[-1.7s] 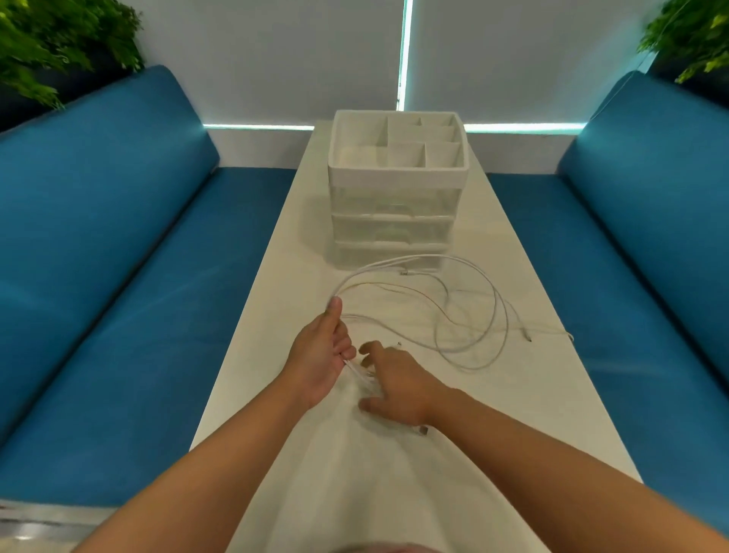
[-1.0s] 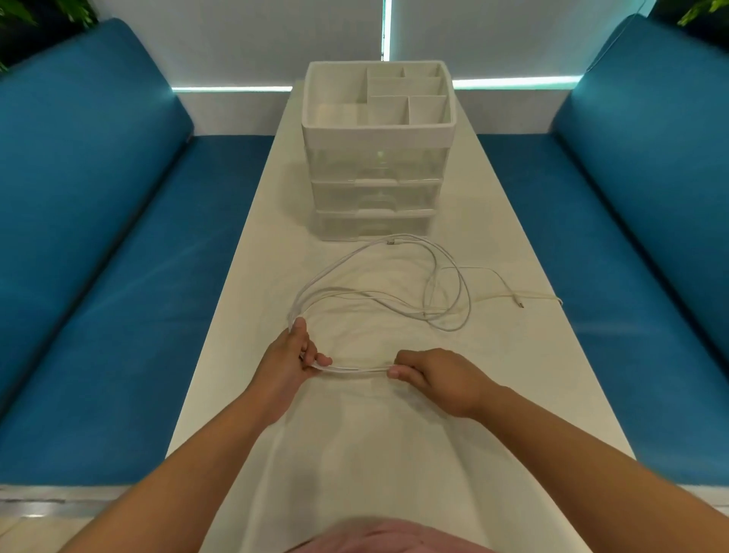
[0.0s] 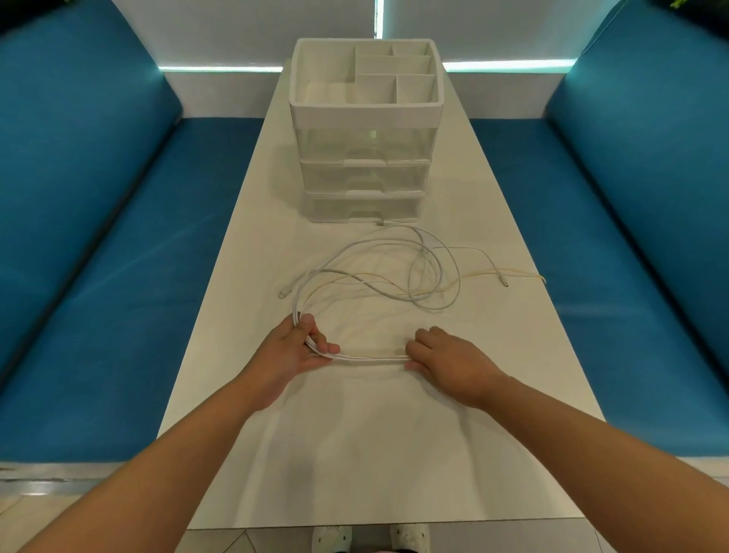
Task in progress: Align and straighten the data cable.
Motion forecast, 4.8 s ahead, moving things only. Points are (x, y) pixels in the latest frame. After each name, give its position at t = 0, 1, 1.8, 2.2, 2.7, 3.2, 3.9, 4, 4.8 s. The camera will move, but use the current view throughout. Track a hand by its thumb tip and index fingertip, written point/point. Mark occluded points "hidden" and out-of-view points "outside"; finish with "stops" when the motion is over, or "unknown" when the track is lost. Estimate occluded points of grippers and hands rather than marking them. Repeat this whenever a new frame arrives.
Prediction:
bunch of white data cables: (385, 296) (388, 301) (385, 306) (381, 307) (355, 330) (374, 317) (378, 311) (377, 308) (363, 289)
left hand: (309, 315)/(317, 333) (312, 319)/(321, 338) (310, 335)/(319, 351) (310, 333)/(320, 351) (304, 322)/(318, 342) (313, 323)/(323, 338) (330, 260)/(315, 296) (323, 244)/(308, 275) (271, 248)/(269, 281)
right hand: (406, 358)/(415, 359) (427, 356)/(432, 354) (424, 366)/(449, 363) (431, 323)/(435, 309) (311, 315)/(323, 302) (327, 289)/(342, 298) (387, 268)/(408, 274) (377, 259)/(400, 272) (368, 231)/(411, 238)

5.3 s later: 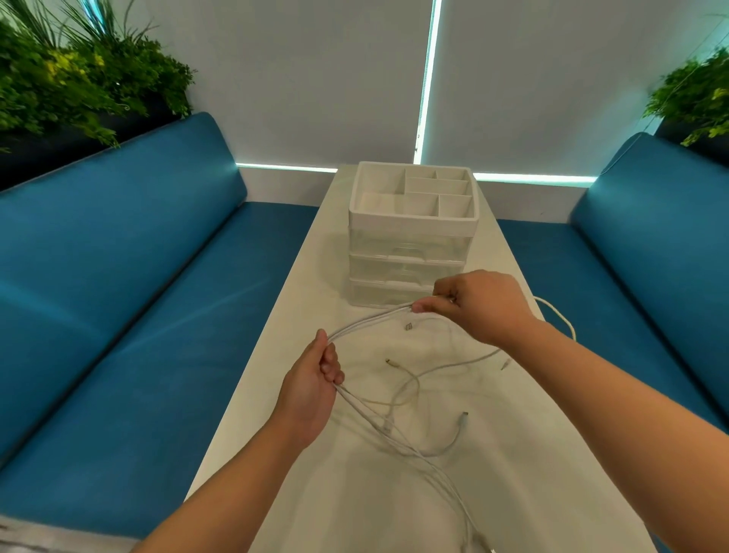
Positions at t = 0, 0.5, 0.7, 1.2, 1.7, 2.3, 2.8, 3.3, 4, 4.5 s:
bunch of white data cables: (404, 384) (392, 385) (392, 395) (395, 399) (401, 405) (384, 413) (396, 421) (401, 424) (412, 430) (406, 419)
left hand: (321, 333)/(328, 360) (301, 357)/(308, 378) (302, 353)/(308, 373) (306, 361)/(316, 381) (318, 372)/(317, 352) (379, 323)/(354, 356) (330, 322)/(313, 354) (328, 336)/(332, 365) (346, 351)/(346, 370) (353, 346)/(340, 361)
right hand: (415, 301)/(450, 312) (413, 326)/(417, 337) (420, 328)/(458, 343) (429, 322)/(445, 345) (416, 330)/(433, 350) (414, 361)/(448, 366) (403, 337)/(402, 342) (415, 345)/(424, 347) (436, 342)/(455, 354) (444, 331)/(430, 321)

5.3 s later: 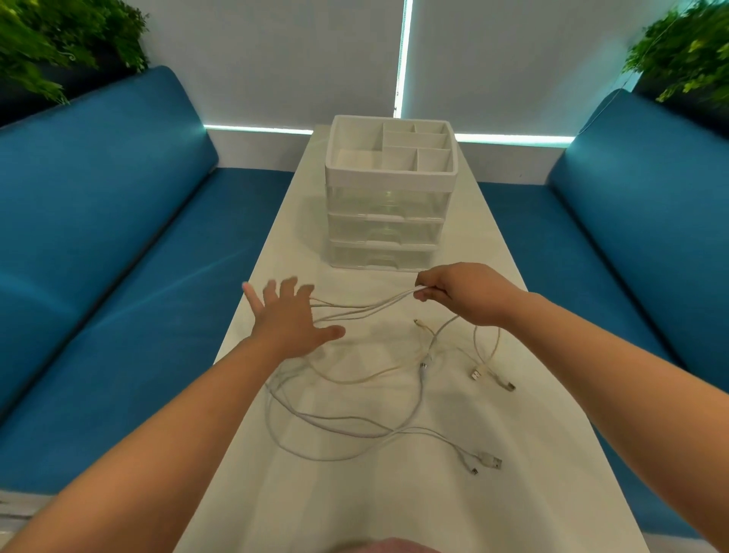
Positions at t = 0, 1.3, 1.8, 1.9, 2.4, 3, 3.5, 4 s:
bunch of white data cables: (387, 369) (382, 353) (381, 349) (378, 348) (372, 344) (371, 344) (364, 349) (361, 347)
left hand: (343, 323)/(308, 278) (367, 276)/(368, 294) (364, 259)/(363, 283) (343, 250)/(343, 274) (310, 269)/(316, 292) (398, 258)/(374, 291) (360, 261)/(356, 289) (357, 266)/(357, 293)
right hand: (417, 287)/(423, 298) (417, 271)/(412, 255) (360, 273)/(365, 276) (386, 270)/(402, 280) (389, 258)/(402, 273) (391, 285)/(397, 284) (412, 270)/(422, 290) (453, 264)/(459, 270)

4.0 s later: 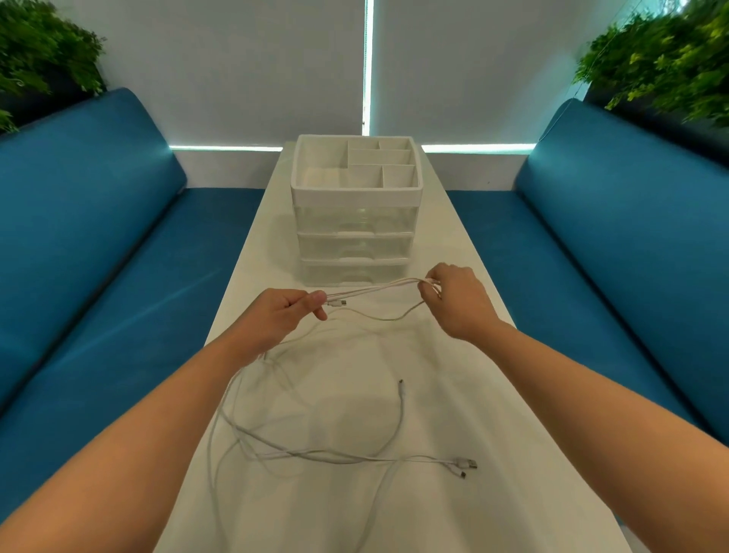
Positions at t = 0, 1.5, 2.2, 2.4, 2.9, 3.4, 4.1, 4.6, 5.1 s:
left hand: (326, 288)/(328, 316) (323, 232)/(331, 268) (304, 238)/(308, 274) (306, 244)/(308, 276) (333, 258)/(334, 280) (341, 258)/(334, 285) (323, 251)/(317, 281) (315, 230)/(310, 264) (314, 212)/(309, 246)
right hand: (424, 279)/(430, 284) (378, 297)/(374, 303) (416, 278)/(428, 313) (412, 302)/(436, 321) (415, 316)/(432, 351) (344, 275)/(342, 306) (400, 324)/(397, 335) (400, 335)/(392, 345) (420, 298)/(420, 332)

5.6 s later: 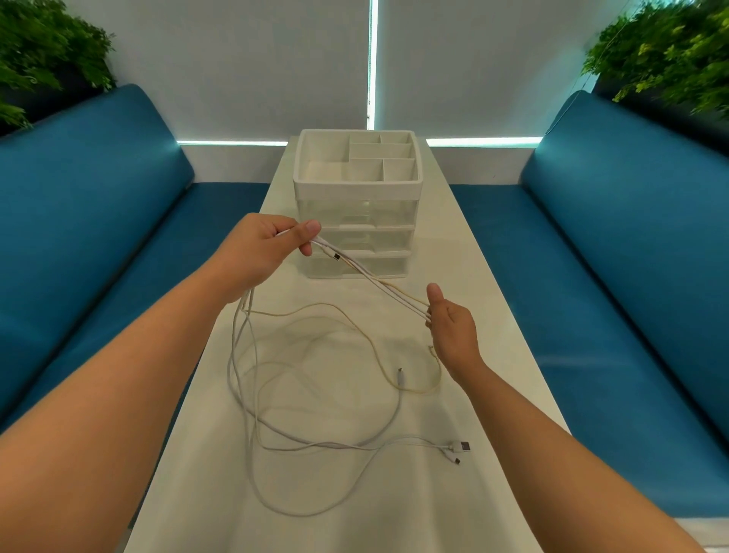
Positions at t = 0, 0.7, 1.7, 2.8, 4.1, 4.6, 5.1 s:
bunch of white data cables: (328, 356) (330, 358) (332, 350) (330, 353) (343, 361) (334, 351) (330, 353)
left hand: (320, 217)/(314, 252) (336, 223)/(338, 250) (341, 232)/(342, 250) (325, 224)/(323, 249) (350, 234)/(346, 263) (343, 213)/(340, 243) (338, 212)/(337, 242)
right hand: (430, 284)/(436, 324) (424, 312)/(420, 331) (378, 271)/(357, 276) (398, 310)/(414, 324) (433, 310)/(449, 330) (415, 305)/(423, 318) (407, 320)/(424, 333)

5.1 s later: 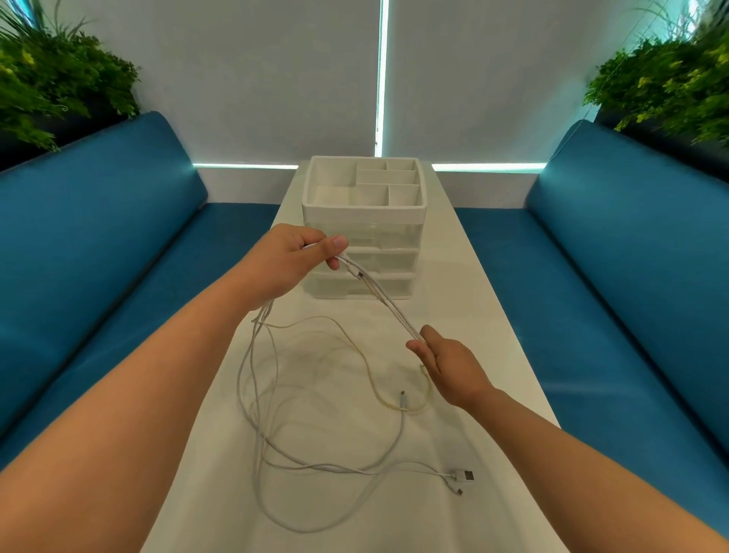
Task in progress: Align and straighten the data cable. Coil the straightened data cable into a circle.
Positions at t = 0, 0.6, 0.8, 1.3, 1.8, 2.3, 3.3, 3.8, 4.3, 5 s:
bunch of white data cables: (333, 374) (326, 370) (330, 372) (328, 351) (329, 340) (349, 336) (365, 315) (357, 325) (363, 343) (364, 333)
left hand: (344, 236)/(341, 265) (356, 238)/(343, 268) (337, 251)/(328, 272) (325, 230)/(318, 266) (351, 219)/(355, 243) (357, 194)/(329, 237) (352, 183)/(343, 221) (336, 186)/(338, 225) (345, 218)/(333, 249) (352, 206)/(346, 236)
right hand: (409, 342)/(427, 356) (331, 258)/(331, 246) (318, 272)/(327, 263) (389, 201)/(405, 233) (387, 271)/(382, 261) (352, 192)/(386, 224) (374, 123)/(390, 167) (399, 168)/(403, 207) (400, 222)/(401, 248) (431, 236)/(415, 261)

